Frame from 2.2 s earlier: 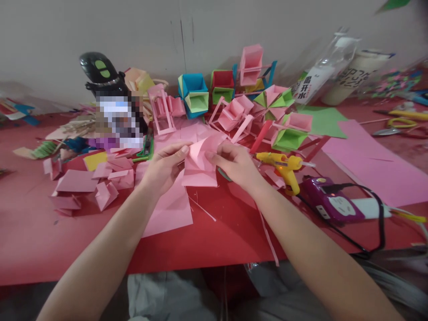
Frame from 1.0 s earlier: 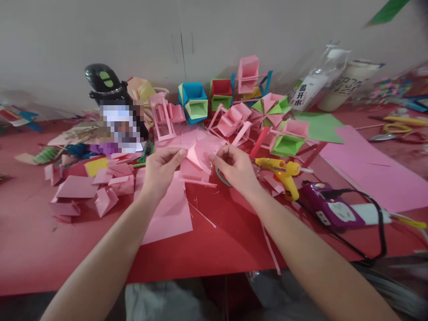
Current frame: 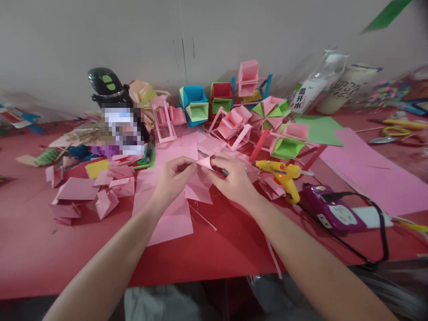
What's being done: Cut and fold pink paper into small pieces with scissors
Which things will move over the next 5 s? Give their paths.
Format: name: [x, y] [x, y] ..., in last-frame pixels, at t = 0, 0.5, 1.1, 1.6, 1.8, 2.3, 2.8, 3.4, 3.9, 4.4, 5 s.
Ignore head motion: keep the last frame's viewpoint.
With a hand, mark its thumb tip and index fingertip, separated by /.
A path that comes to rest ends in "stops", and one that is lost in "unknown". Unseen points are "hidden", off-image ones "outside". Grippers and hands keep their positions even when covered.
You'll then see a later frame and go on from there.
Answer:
partly folded pink paper: [202, 175] [204, 174] [201, 175] [203, 173] [203, 173] [193, 164] [204, 176] [203, 185] [201, 175] [207, 176] [200, 163]
left hand: [197, 165]/[199, 168] [201, 166]/[203, 169] [197, 167]/[200, 170] [196, 166]/[201, 168] [197, 161]/[200, 167] [183, 151]/[185, 156] [201, 169]/[196, 151] [191, 178]/[200, 165] [193, 170]/[195, 169] [202, 176]/[204, 176] [192, 165]/[190, 164]
right hand: [205, 168]/[217, 177] [208, 161]/[223, 172] [206, 166]/[215, 178] [205, 170]/[213, 182] [202, 173]/[208, 181] [207, 161]/[210, 155] [206, 166]/[202, 162] [203, 176]/[196, 167] [205, 169]/[200, 165] [207, 171]/[200, 156] [213, 166]/[212, 164]

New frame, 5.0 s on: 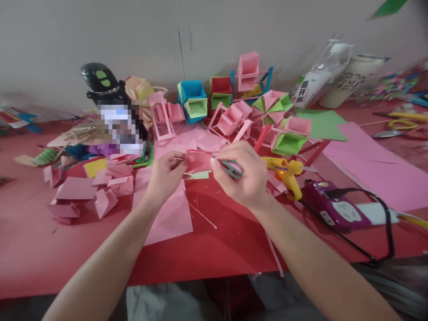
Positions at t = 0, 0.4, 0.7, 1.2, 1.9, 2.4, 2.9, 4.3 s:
partly folded pink paper: [199, 160] [202, 158] [202, 165] [204, 169] [207, 168] [206, 166] [203, 161] [202, 159]
left hand: [191, 162]/[189, 162] [193, 166]/[192, 164] [194, 169]/[194, 168] [201, 171]/[197, 172] [203, 170]/[203, 171] [198, 164]/[199, 165] [196, 159]/[197, 163] [189, 154]/[191, 160]
right hand: [212, 163]/[211, 161] [207, 158]/[206, 157] [207, 163]/[205, 161] [204, 165]/[201, 165] [206, 165]/[202, 167] [205, 166]/[196, 166] [199, 171]/[192, 167] [203, 157]/[218, 168]

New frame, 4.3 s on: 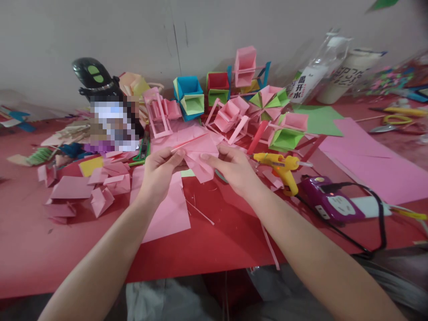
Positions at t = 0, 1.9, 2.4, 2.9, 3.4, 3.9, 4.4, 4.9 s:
left hand: [186, 151]/[188, 157] [182, 152]/[179, 151] [154, 141]/[151, 144] [164, 133]/[161, 132] [188, 156]/[184, 159] [194, 159]/[193, 161] [193, 157]/[189, 161] [200, 163]/[201, 163]
right hand: [200, 154]/[215, 164] [200, 161]/[214, 169] [203, 156]/[217, 166] [203, 156]/[213, 165] [202, 159]/[215, 166] [203, 158]/[209, 162] [205, 164]/[204, 148] [206, 164]/[198, 166]

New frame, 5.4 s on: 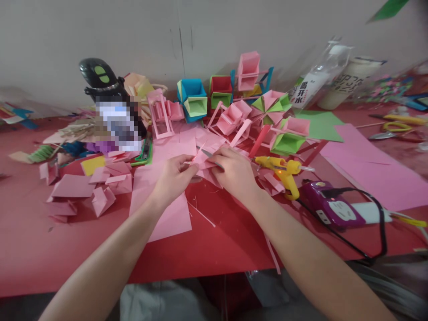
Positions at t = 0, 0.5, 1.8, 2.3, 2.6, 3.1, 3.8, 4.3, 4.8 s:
left hand: [200, 165]/[200, 163] [202, 172]/[205, 159] [190, 166]/[195, 154] [198, 168]/[205, 164] [201, 168]/[202, 169] [201, 168]/[200, 166] [192, 157]/[186, 158] [195, 163]/[191, 157] [194, 163]/[191, 154]
right hand: [217, 165]/[207, 163] [221, 165]/[212, 160] [201, 173]/[205, 146] [202, 165]/[205, 162] [200, 167]/[203, 163] [200, 169]/[204, 162] [205, 163]/[210, 159] [204, 165]/[210, 159] [206, 159]/[218, 169]

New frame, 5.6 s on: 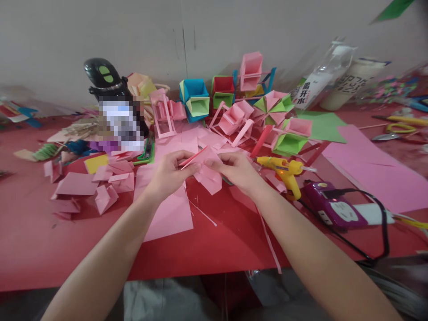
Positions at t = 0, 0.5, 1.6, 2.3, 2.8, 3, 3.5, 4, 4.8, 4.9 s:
partly folded pink paper: [205, 168] [206, 170] [201, 165] [199, 162] [200, 159] [200, 158] [197, 154] [194, 162] [203, 162] [203, 163]
left hand: [204, 165]/[201, 162] [204, 166]/[202, 162] [201, 163]/[195, 158] [198, 160]/[191, 154] [197, 161]/[193, 158] [197, 159]/[193, 156] [195, 155]/[189, 158] [198, 163]/[194, 156] [202, 161]/[196, 150] [203, 163]/[197, 155]
right hand: [205, 163]/[212, 171] [204, 166]/[212, 173] [206, 161]/[223, 172] [207, 161]/[217, 171] [207, 160]/[219, 171] [207, 163]/[214, 169] [207, 161]/[214, 164] [213, 157]/[211, 157] [209, 160]/[211, 142] [208, 160]/[210, 147]

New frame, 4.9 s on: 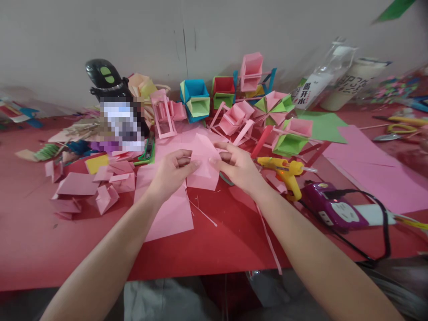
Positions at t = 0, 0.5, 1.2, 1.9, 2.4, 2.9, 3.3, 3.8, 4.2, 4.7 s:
partly folded pink paper: [203, 163] [202, 169] [200, 172] [200, 171] [201, 173] [203, 178] stops
left hand: [203, 163]/[198, 155] [201, 163]/[197, 169] [191, 161]/[195, 154] [198, 164]/[196, 156] [202, 166]/[203, 162] [207, 169]/[205, 162] [202, 167]/[201, 168] [201, 167]/[207, 165] stops
right hand: [208, 161]/[210, 147] [208, 162]/[207, 157] [211, 162]/[201, 150] [216, 165]/[200, 160] [200, 169]/[204, 162] [200, 170]/[208, 172] [205, 165]/[213, 168] [205, 168]/[210, 170] stops

